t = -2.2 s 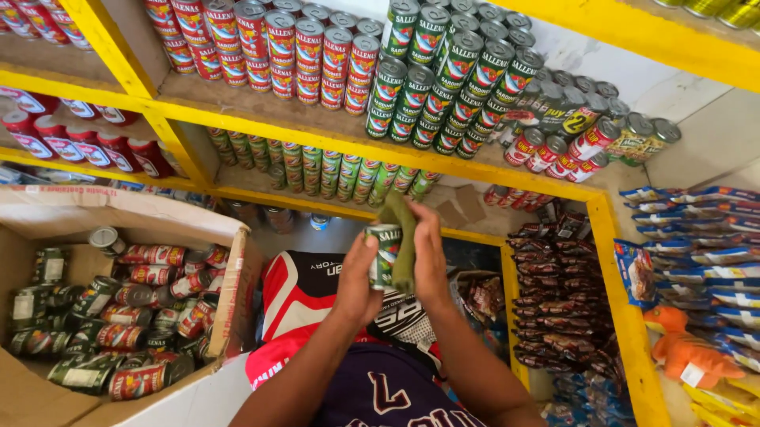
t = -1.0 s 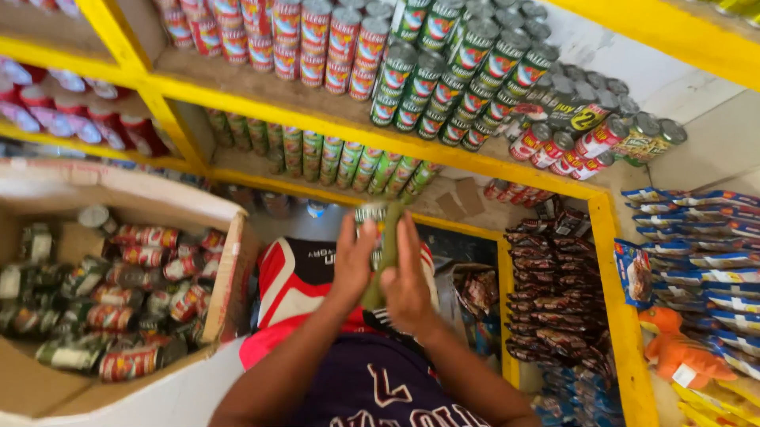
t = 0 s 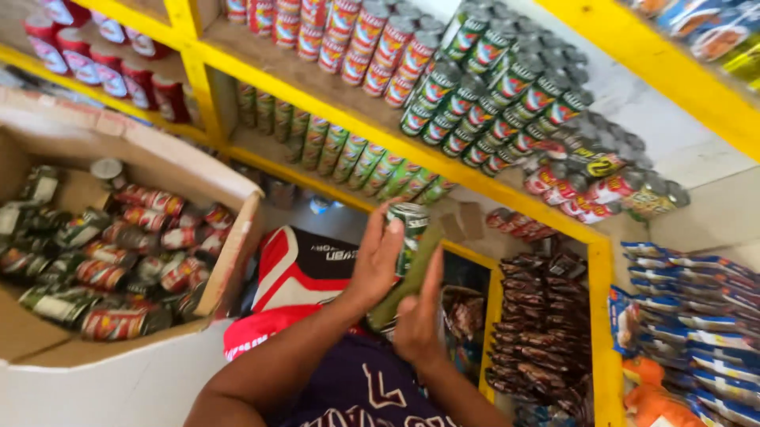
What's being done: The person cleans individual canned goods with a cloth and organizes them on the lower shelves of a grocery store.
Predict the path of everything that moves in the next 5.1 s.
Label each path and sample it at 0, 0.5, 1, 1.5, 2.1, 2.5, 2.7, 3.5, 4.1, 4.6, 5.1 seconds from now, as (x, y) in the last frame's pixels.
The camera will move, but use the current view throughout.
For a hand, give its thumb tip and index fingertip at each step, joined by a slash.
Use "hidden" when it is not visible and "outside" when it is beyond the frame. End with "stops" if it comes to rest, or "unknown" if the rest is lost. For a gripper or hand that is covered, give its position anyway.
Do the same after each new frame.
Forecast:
green sardine can: (405, 235) (402, 249) (411, 261) (403, 263) (402, 263) (408, 281) (401, 276) (400, 264) (406, 256) (406, 263) (408, 271)
olive green cloth: (410, 275) (418, 267) (426, 245) (423, 243) (414, 241) (420, 243) (428, 250) (425, 269) (420, 275) (422, 259) (427, 260)
left hand: (400, 230)/(401, 207) (386, 225)/(400, 206) (403, 246)/(407, 222) (389, 239)/(399, 217) (406, 249)/(400, 225) (414, 267)/(411, 248) (386, 247)/(395, 233) (390, 235)/(417, 235) (404, 252)/(401, 230) (396, 251)/(399, 243) (393, 244)/(414, 250)
right hand: (418, 280)/(444, 240) (436, 275)/(437, 228) (452, 245)/(424, 225) (437, 238)/(422, 207) (435, 241)/(410, 225) (444, 229)/(423, 206) (449, 224)/(416, 216) (427, 270)/(440, 233) (424, 269)/(441, 231) (433, 256)/(430, 226) (436, 254)/(440, 225)

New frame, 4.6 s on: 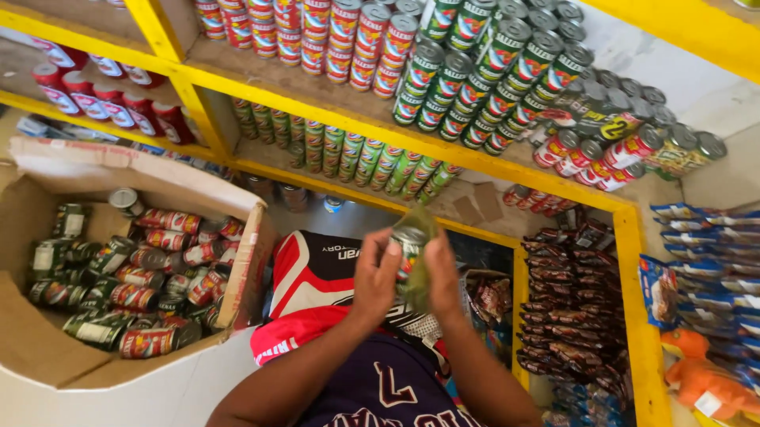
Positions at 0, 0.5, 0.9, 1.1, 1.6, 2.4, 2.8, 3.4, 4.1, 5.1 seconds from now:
green sardine can: (406, 256) (409, 264) (399, 270) (390, 253) (413, 272) (394, 282) (417, 276) (433, 273) (440, 274) (445, 284)
olive green cloth: (420, 251) (426, 251) (434, 250) (450, 248) (427, 244) (418, 283) (437, 289) (451, 283) (456, 279) (469, 287)
left hand: (393, 246)/(398, 237) (391, 239)/(414, 242) (377, 240)/(412, 252) (371, 235)/(405, 244) (410, 258)/(419, 243) (383, 251)/(397, 270) (418, 280)/(413, 260) (425, 269)/(421, 262) (445, 288)/(434, 253) (444, 309)/(438, 271)
right hand: (430, 247)/(426, 216) (433, 245)/(436, 213) (458, 234)/(429, 221) (481, 234)/(447, 220) (455, 230)/(438, 205) (405, 295)/(417, 248) (448, 261)/(430, 245) (461, 275)/(453, 250) (470, 258)/(452, 240) (476, 277)/(465, 246)

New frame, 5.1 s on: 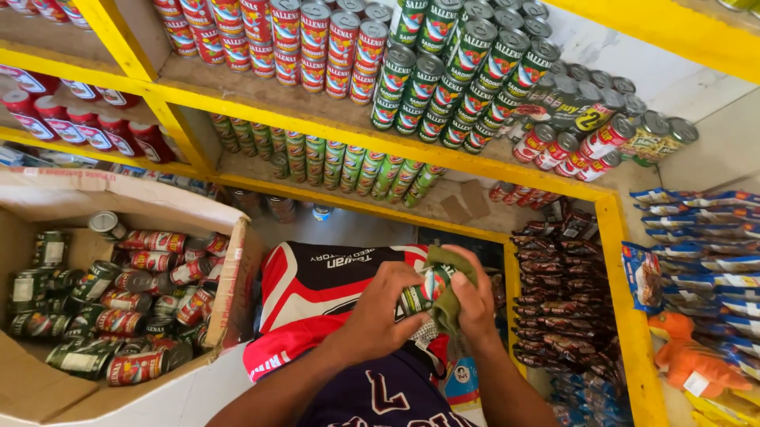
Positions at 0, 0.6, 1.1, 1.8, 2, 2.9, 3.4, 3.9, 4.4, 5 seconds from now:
green sardine can: (425, 291) (421, 288) (419, 295) (408, 311) (410, 300) (402, 288) (397, 278) (400, 257) (378, 298) (402, 293)
olive green cloth: (451, 291) (437, 280) (441, 284) (432, 292) (437, 283) (413, 240) (406, 235) (430, 252) (395, 285) (422, 272)
left hand: (425, 316)/(418, 277) (406, 276)/(418, 282) (418, 288)/(421, 276) (410, 286)/(429, 281) (405, 278)/(419, 279) (388, 266)/(401, 249) (384, 263)/(393, 243) (379, 254)/(382, 224) (371, 275)/(389, 303) (384, 272)/(397, 278)
right hand: (457, 281)/(445, 250) (446, 273)/(441, 249) (451, 276)/(444, 253) (437, 282)/(433, 258) (433, 283)/(428, 256) (428, 245)/(431, 209) (426, 239)/(416, 208) (439, 272)/(443, 232) (406, 301)/(394, 263) (452, 270)/(423, 253)

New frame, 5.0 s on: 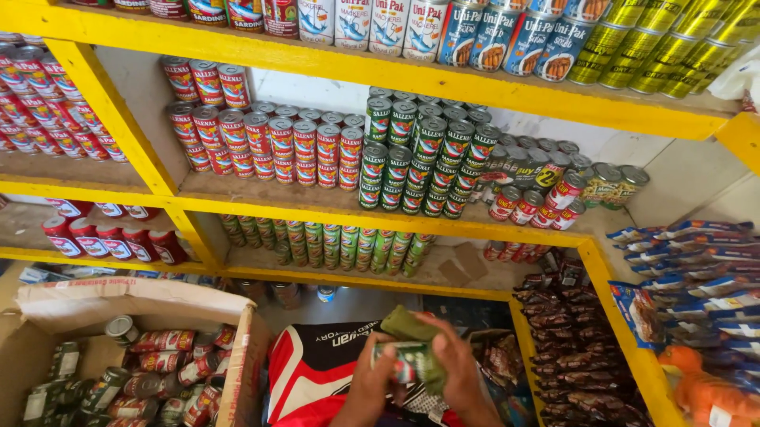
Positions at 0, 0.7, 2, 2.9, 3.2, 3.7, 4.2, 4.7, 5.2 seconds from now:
green sardine can: (404, 362) (402, 359) (397, 399) (377, 337) (379, 315) (357, 312) (393, 329) (388, 332) (380, 330)
olive green cloth: (418, 338) (424, 343) (397, 354) (386, 313) (388, 293) (413, 302) (402, 298) (437, 310) (435, 313)
left hand: (384, 343)/(398, 349) (391, 343)/(409, 346) (383, 360)/(409, 367) (365, 328)/(380, 326) (367, 307)/(384, 300) (323, 296)/(365, 291) (388, 324)/(388, 297) (365, 320)/(387, 300) (351, 310)/(389, 308)
right hand: (444, 331)/(417, 320) (446, 351)/(431, 325) (410, 369)/(395, 345) (393, 332)/(398, 292) (395, 316)/(404, 273) (443, 291)/(420, 277) (411, 315)/(410, 275) (461, 296)/(438, 281) (458, 320)/(453, 292)

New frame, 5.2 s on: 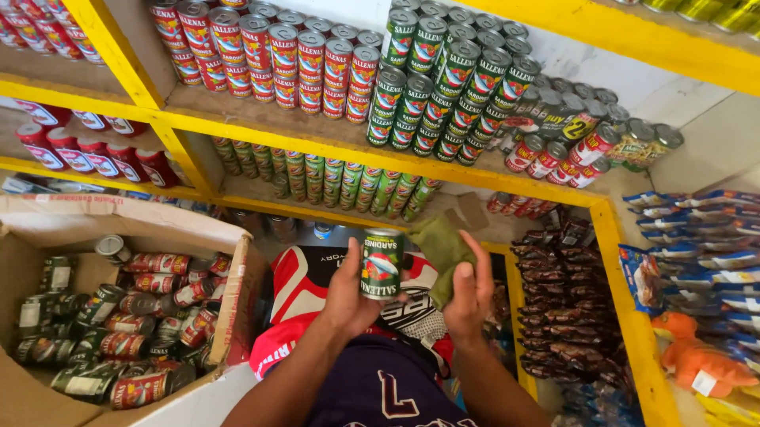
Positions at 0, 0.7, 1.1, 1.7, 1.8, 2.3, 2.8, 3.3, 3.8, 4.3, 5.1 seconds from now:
green sardine can: (381, 263) (382, 270) (384, 268) (368, 267) (379, 282) (363, 257) (343, 269) (379, 320) (395, 324) (364, 300) (395, 303)
olive green cloth: (443, 253) (414, 275) (414, 276) (435, 272) (437, 275) (416, 261) (415, 261) (421, 256) (409, 254) (430, 267) (435, 261)
left hand: (352, 240)/(392, 242) (364, 259)/(386, 255) (366, 256)/(394, 260) (349, 266)/(378, 242) (363, 285)/(387, 255) (349, 251)/(372, 242) (316, 261)/(356, 254) (353, 323)/(389, 277) (389, 336)/(408, 273) (342, 311)/(379, 268) (388, 315)/(412, 272)
right hand: (468, 263)/(465, 233) (428, 268)/(420, 244) (434, 274)/(416, 236) (460, 256)/(417, 222) (457, 253)/(413, 225) (473, 252)/(425, 235) (445, 255)/(443, 226) (453, 253)/(444, 222) (434, 286)/(436, 244) (462, 244)/(460, 231) (452, 250)/(461, 231)

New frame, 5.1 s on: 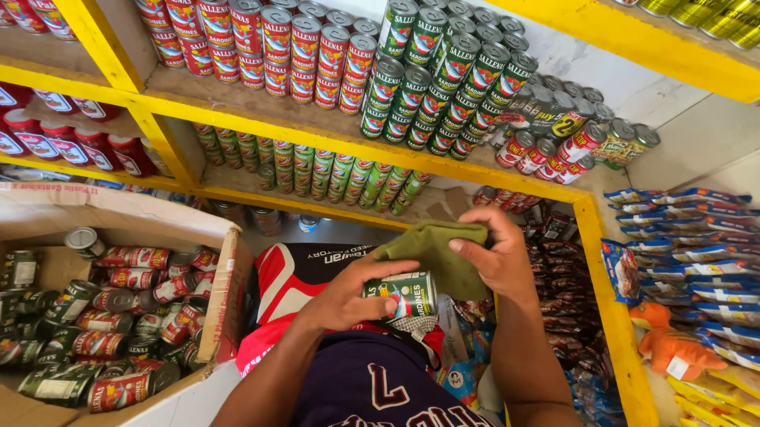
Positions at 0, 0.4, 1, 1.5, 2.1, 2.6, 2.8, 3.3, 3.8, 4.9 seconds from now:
green sardine can: (399, 297) (408, 305) (400, 325) (378, 297) (401, 320) (402, 319) (399, 311) (405, 324) (408, 323) (372, 323)
olive green cloth: (437, 254) (408, 249) (403, 270) (423, 281) (419, 274) (419, 274) (416, 259) (416, 277) (423, 274) (399, 276)
left hand: (393, 308)/(415, 265) (402, 318)/(424, 276) (384, 334)/(419, 304) (356, 296)/(402, 271) (378, 320)/(419, 256) (381, 322)/(420, 247) (375, 313)/(412, 235) (381, 324)/(422, 242) (392, 332)/(432, 281) (354, 328)/(405, 267)
right hand: (452, 243)/(461, 225) (431, 261)/(430, 240) (427, 283)/(426, 276) (459, 286)/(459, 283) (426, 272)/(426, 259) (422, 266)/(428, 254) (437, 285)/(437, 272) (418, 276)/(424, 265) (409, 258)/(416, 242) (429, 337)/(415, 294)

